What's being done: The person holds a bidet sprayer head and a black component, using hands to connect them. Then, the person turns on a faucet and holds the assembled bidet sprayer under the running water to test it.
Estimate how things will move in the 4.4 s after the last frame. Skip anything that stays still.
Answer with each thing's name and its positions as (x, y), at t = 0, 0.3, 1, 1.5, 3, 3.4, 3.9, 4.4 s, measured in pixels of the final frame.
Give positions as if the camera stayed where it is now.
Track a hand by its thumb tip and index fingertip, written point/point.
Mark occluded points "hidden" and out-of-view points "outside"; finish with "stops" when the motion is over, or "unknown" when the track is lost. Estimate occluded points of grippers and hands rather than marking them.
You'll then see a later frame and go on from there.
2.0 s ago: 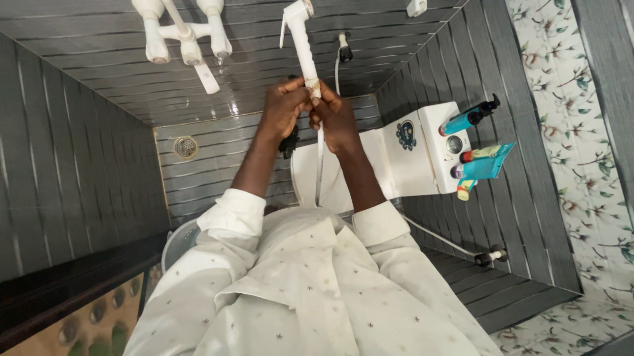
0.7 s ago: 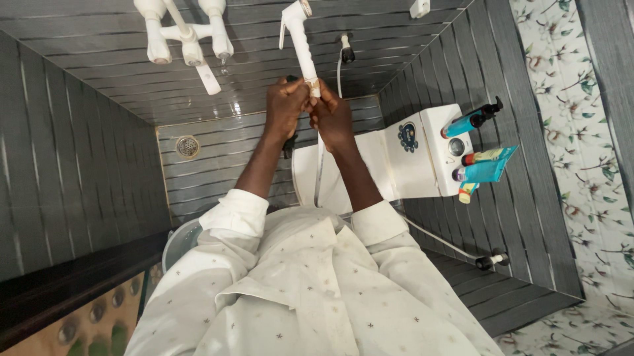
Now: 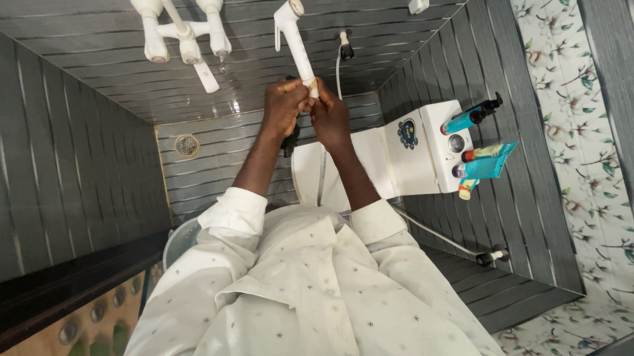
white bidet sprayer with hose: (298, 49) (295, 52) (298, 50) (294, 50) (283, 44) (300, 38) (295, 38) (275, 22)
crumpled black cloth strip: (289, 143) (288, 143) (290, 144) (291, 145) (299, 134) (311, 122) (317, 133) (300, 156)
left hand: (307, 90)/(315, 86) (304, 88)/(313, 87) (308, 88)/(316, 84) (309, 90)/(316, 91) (301, 80)/(306, 76) (289, 80)/(309, 79) (286, 77)/(303, 78) (276, 67)/(295, 55)
right hand: (312, 99)/(310, 78) (313, 101)/(311, 78) (316, 98)/(316, 77) (316, 99)/(318, 76) (319, 95)/(318, 81) (323, 82)/(326, 55) (351, 79)/(347, 70) (294, 122)/(295, 124)

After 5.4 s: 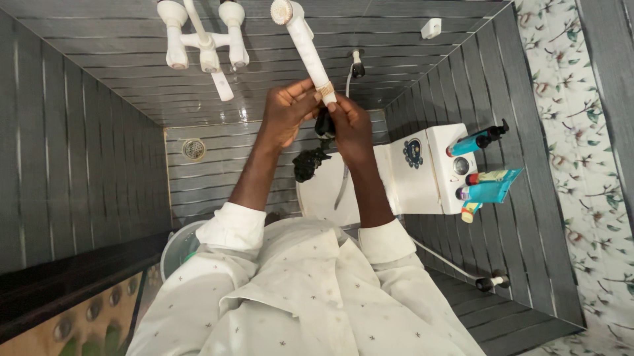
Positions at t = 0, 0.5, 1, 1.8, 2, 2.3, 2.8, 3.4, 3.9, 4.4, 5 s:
left hand: (319, 94)/(325, 80) (321, 98)/(326, 82) (319, 97)/(326, 86) (316, 92)/(323, 85) (316, 93)/(324, 86) (322, 101)/(324, 85) (315, 92)/(322, 89) (319, 94)/(322, 85) (317, 95)/(318, 86) (312, 88)/(320, 96) (320, 96)/(319, 90)

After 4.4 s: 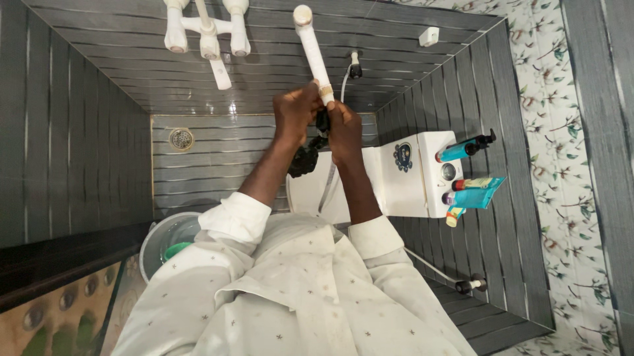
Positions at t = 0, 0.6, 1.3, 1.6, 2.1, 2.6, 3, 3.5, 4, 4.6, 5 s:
left hand: (315, 85)/(322, 93) (323, 93)/(321, 87) (321, 94)/(322, 88) (321, 94)/(321, 87) (309, 87)/(315, 93) (323, 96)/(325, 88) (324, 97)/(325, 90) (324, 96)/(326, 91) (320, 91)/(324, 94) stops
right hand: (331, 103)/(319, 104) (333, 102)/(321, 105) (331, 101)/(320, 100) (332, 101)/(320, 100) (325, 107)/(317, 103) (342, 103)/(327, 111) stops

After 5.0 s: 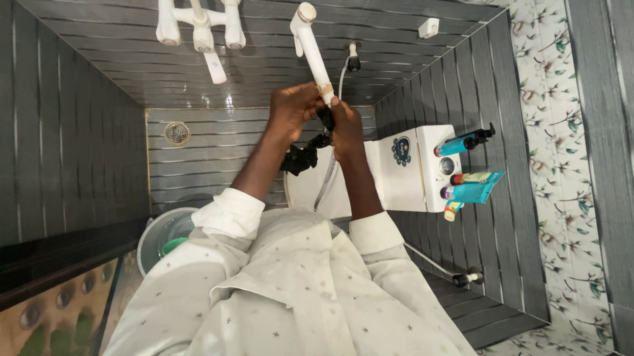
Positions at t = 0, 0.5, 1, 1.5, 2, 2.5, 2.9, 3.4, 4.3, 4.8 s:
white bidet sprayer with hose: (313, 52) (311, 53) (311, 51) (298, 54) (301, 58) (321, 77) (318, 91) (332, 104) (308, 110) (307, 104)
crumpled black cloth strip: (302, 156) (302, 157) (303, 155) (304, 147) (306, 145) (299, 151) (300, 152) (300, 148) (294, 146) (287, 140)
left hand: (316, 88)/(321, 87) (320, 90)/(323, 88) (314, 87)/(320, 90) (314, 91)/(322, 83) (307, 77)/(311, 69) (324, 93)/(327, 84) (324, 67)/(315, 54) (314, 73)/(337, 64) (278, 58)/(280, 57) (276, 54)/(278, 57)
right hand: (335, 98)/(321, 107) (332, 97)/(318, 105) (331, 98)/(317, 103) (319, 103)/(325, 86) (319, 106)/(324, 93) (341, 90)/(323, 89) (322, 110)/(318, 108) (356, 83)/(326, 87) (309, 105)/(304, 108) (308, 99)/(305, 109)

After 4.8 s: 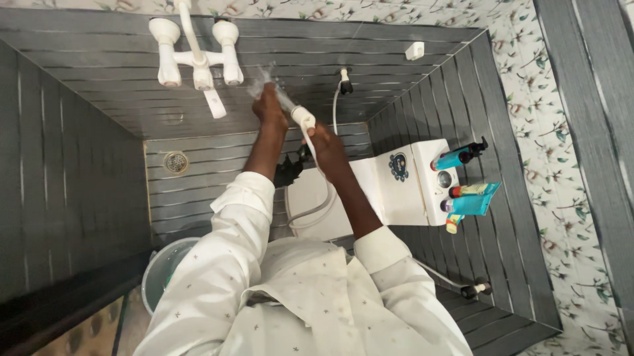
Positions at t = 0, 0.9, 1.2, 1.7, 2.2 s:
white bidet sprayer with hose: (308, 133) (305, 122) (298, 112) (263, 115) (280, 134)
crumpled black cloth strip: (290, 169) (296, 163) (296, 161) (296, 138) (313, 97)
left hand: (274, 85)/(276, 87) (265, 59)/(282, 58) (300, 85)/(308, 95) (260, 85)/(262, 98) (303, 113)/(294, 122)
right hand: (309, 129)/(305, 137) (308, 114)/(303, 118) (305, 104)/(294, 105) (307, 104)/(307, 90) (350, 49)/(335, 42)

